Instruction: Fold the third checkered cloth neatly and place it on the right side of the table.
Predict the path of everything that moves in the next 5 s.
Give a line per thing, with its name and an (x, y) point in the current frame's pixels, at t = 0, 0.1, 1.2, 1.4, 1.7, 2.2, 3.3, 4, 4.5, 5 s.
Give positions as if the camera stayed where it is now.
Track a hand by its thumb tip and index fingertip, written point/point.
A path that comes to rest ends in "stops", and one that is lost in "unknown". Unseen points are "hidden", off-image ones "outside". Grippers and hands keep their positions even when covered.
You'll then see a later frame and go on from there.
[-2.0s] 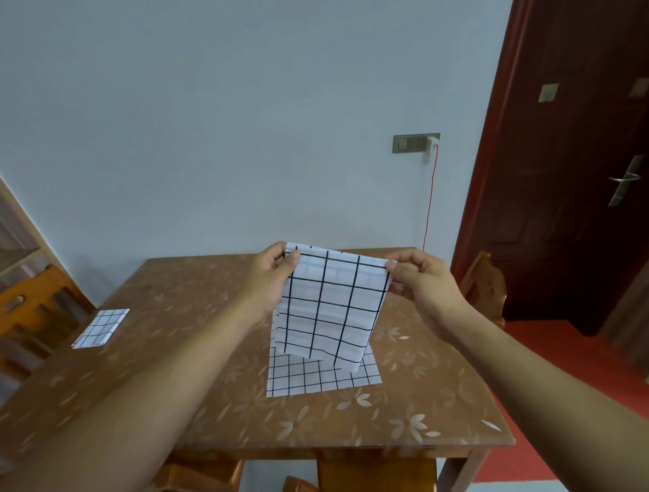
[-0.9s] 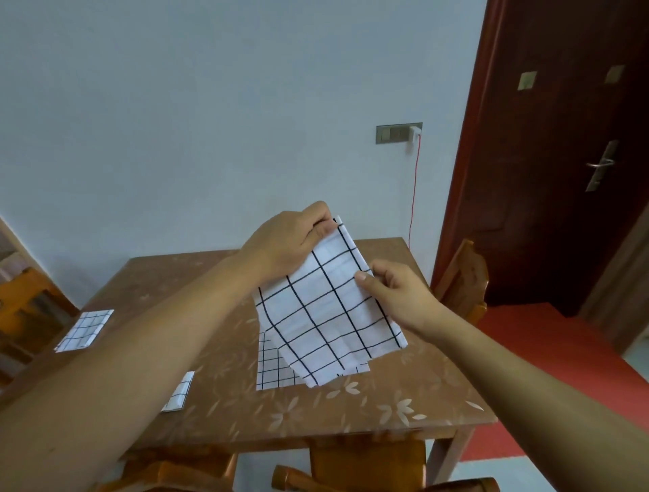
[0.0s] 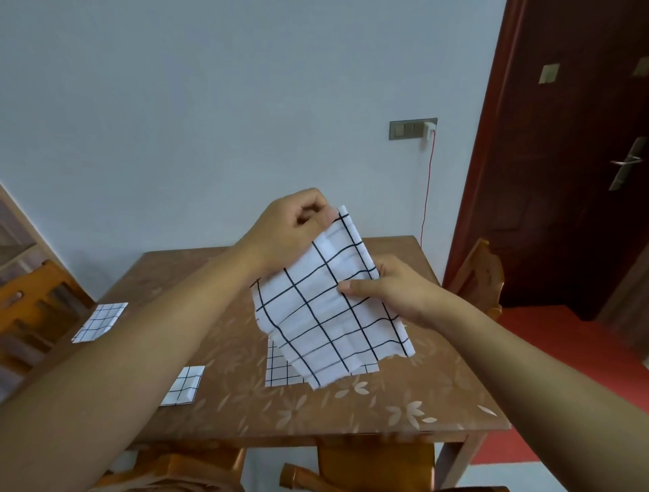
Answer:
white checkered cloth: (327, 304) (331, 300) (347, 293) (350, 295) (346, 300) (363, 268) (356, 269) (335, 265) (336, 265) (350, 292)
left hand: (335, 210)/(324, 225) (313, 195)/(313, 212) (307, 267)/(322, 259) (299, 259)/(319, 262) (320, 269)/(325, 252) (329, 276)/(313, 262) (326, 259)/(333, 252) (303, 262)/(311, 235) (312, 265)/(330, 256) (330, 279)/(339, 251)
right hand: (344, 285)/(337, 283) (351, 275)/(341, 276) (403, 270)/(387, 266) (396, 259)/(390, 269) (375, 290)/(365, 269) (377, 261)/(369, 262) (371, 277)/(375, 266) (365, 282)/(360, 265) (387, 292)/(361, 283) (364, 267)/(355, 262)

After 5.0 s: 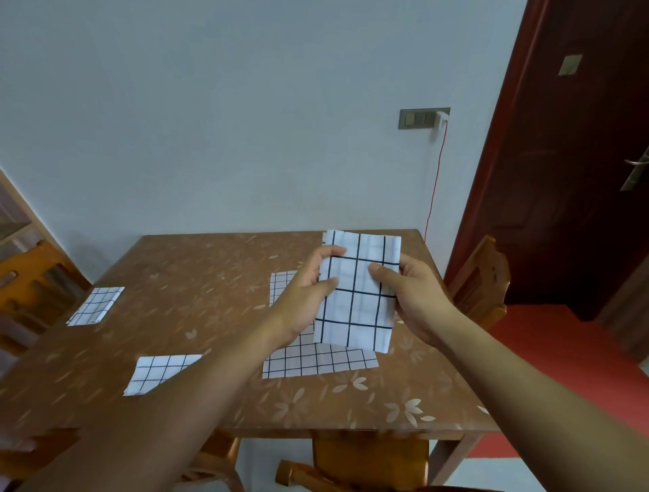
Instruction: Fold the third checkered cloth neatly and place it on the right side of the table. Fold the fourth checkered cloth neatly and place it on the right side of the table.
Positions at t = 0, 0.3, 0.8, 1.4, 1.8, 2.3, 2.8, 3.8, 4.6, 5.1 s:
white checkered cloth: (357, 291) (345, 294) (310, 275) (319, 296) (352, 319) (367, 378) (363, 388) stops
white checkered cloth: (304, 345) (304, 345) (304, 345) (304, 345) (304, 345) (304, 345) (304, 345) (304, 345) (304, 345) (314, 313)
left hand: (337, 276)/(347, 247) (329, 251)/(331, 254) (287, 237)/(291, 253) (317, 256)/(304, 267) (329, 297)/(328, 291) (347, 384)/(351, 371) (343, 391)/(340, 381) (356, 401)/(348, 376) (282, 339)/(280, 320) (287, 321)/(286, 308)
right hand: (372, 265)/(363, 259) (359, 267)/(349, 261) (340, 247)/(325, 257) (341, 302)/(342, 311) (393, 322)/(394, 317) (396, 385)/(385, 370) (384, 395)/(381, 374) (367, 406)/(368, 382) (333, 333)/(339, 313) (329, 321)/(335, 304)

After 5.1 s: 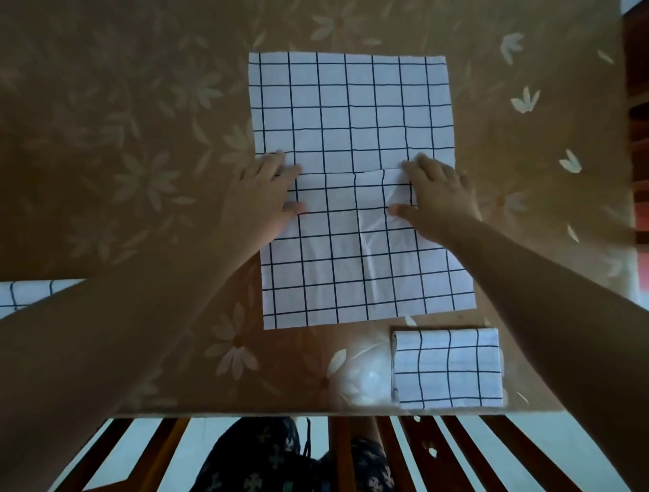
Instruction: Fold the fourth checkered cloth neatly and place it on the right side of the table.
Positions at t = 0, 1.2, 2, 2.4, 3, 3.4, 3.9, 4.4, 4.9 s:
white checkered cloth: (358, 186) (331, 166) hidden hidden hidden hidden hidden hidden hidden
left hand: (302, 204)/(294, 167) (186, 68)/(185, 33) unknown
right hand: (389, 207)/(404, 163) (497, 114)/(504, 85) unknown

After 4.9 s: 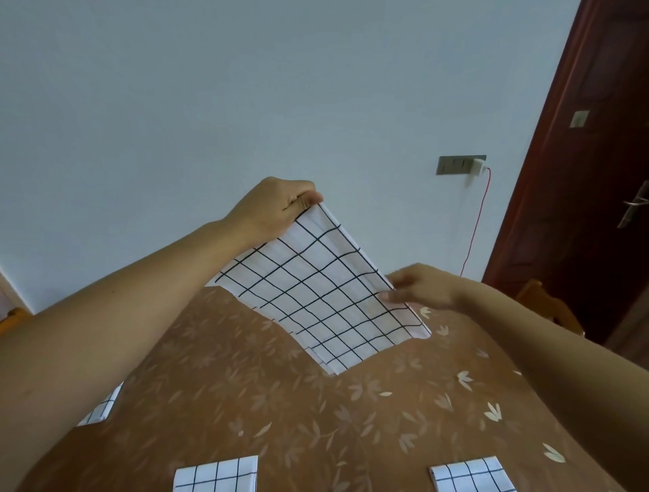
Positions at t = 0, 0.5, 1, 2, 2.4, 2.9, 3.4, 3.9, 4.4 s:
white checkered cloth: (322, 289) (321, 284) (347, 289) (342, 299) (348, 298) (393, 294) (473, 309) (579, 344) (532, 332)
left hand: (319, 191)/(301, 213) (315, 173)/(320, 179) (301, 250)/(316, 263) (299, 246)/(304, 237) (305, 248)/(308, 240) (343, 256)/(343, 259) (410, 250)/(412, 257) (552, 303)/(542, 286) (503, 280)/(509, 280)
right hand: (378, 296)/(402, 302) (342, 271)/(342, 273) (383, 242)/(378, 242) (411, 257)/(414, 243) (409, 272)/(408, 256) (459, 269)/(459, 272) (546, 255)/(546, 266) (567, 267)/(566, 274) (590, 293)/(579, 306)

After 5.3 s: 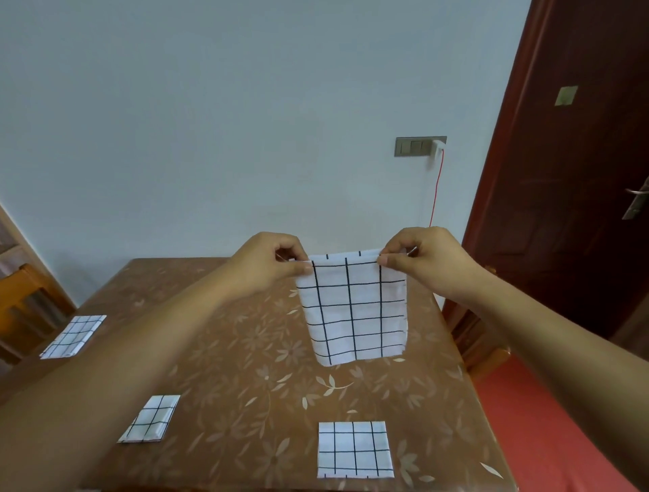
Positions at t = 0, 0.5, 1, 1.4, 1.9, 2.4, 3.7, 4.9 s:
white checkered cloth: (355, 307) (350, 305) (334, 308) (319, 315) (338, 282) (337, 284) (346, 308) (332, 312)
left hand: (312, 268)/(306, 268) (309, 255)/(295, 249) (325, 258)/(320, 249) (300, 255)/(295, 248) (295, 229)/(303, 224) (295, 250)/(300, 262) (320, 259)/(325, 245) (317, 255)/(317, 261)
right hand: (379, 258)/(381, 261) (395, 249)/(402, 253) (347, 273)/(348, 242) (359, 272)/(383, 287) (363, 250)/(351, 250) (360, 278)/(352, 270) (359, 289)/(348, 281) (354, 258)/(345, 274)

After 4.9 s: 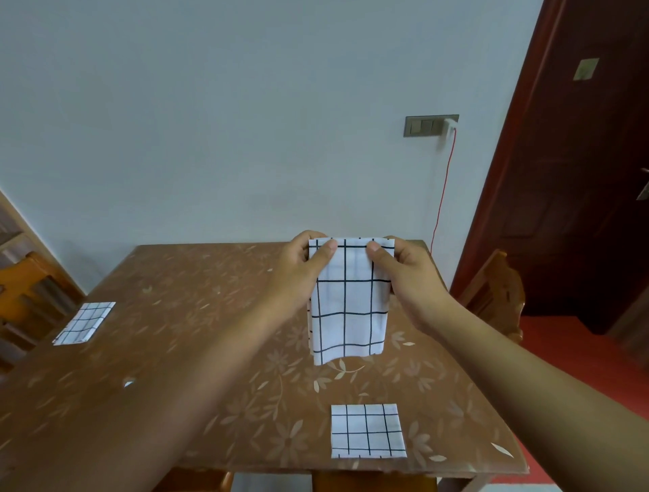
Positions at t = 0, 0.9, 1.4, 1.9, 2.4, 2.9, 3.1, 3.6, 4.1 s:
white checkered cloth: (350, 299) (223, 264) (240, 258) (295, 288) (364, 317) (409, 321) (413, 316) stops
left hand: (333, 240)/(334, 247) (204, 213)/(203, 227) (201, 228)/(200, 245) (267, 283)/(272, 274) (334, 321)/(342, 307) (381, 329)/(387, 319) (391, 325)/(394, 315) (401, 313)/(397, 304) (409, 319)/(400, 306)
right hand: (372, 243)/(362, 260) (258, 274)/(254, 291) (256, 274)/(261, 263) (323, 306)/(344, 279) (388, 341)/(387, 317) (437, 335)/(431, 317) (440, 328)/(434, 314) (427, 312)/(427, 303) (413, 315)/(417, 304)

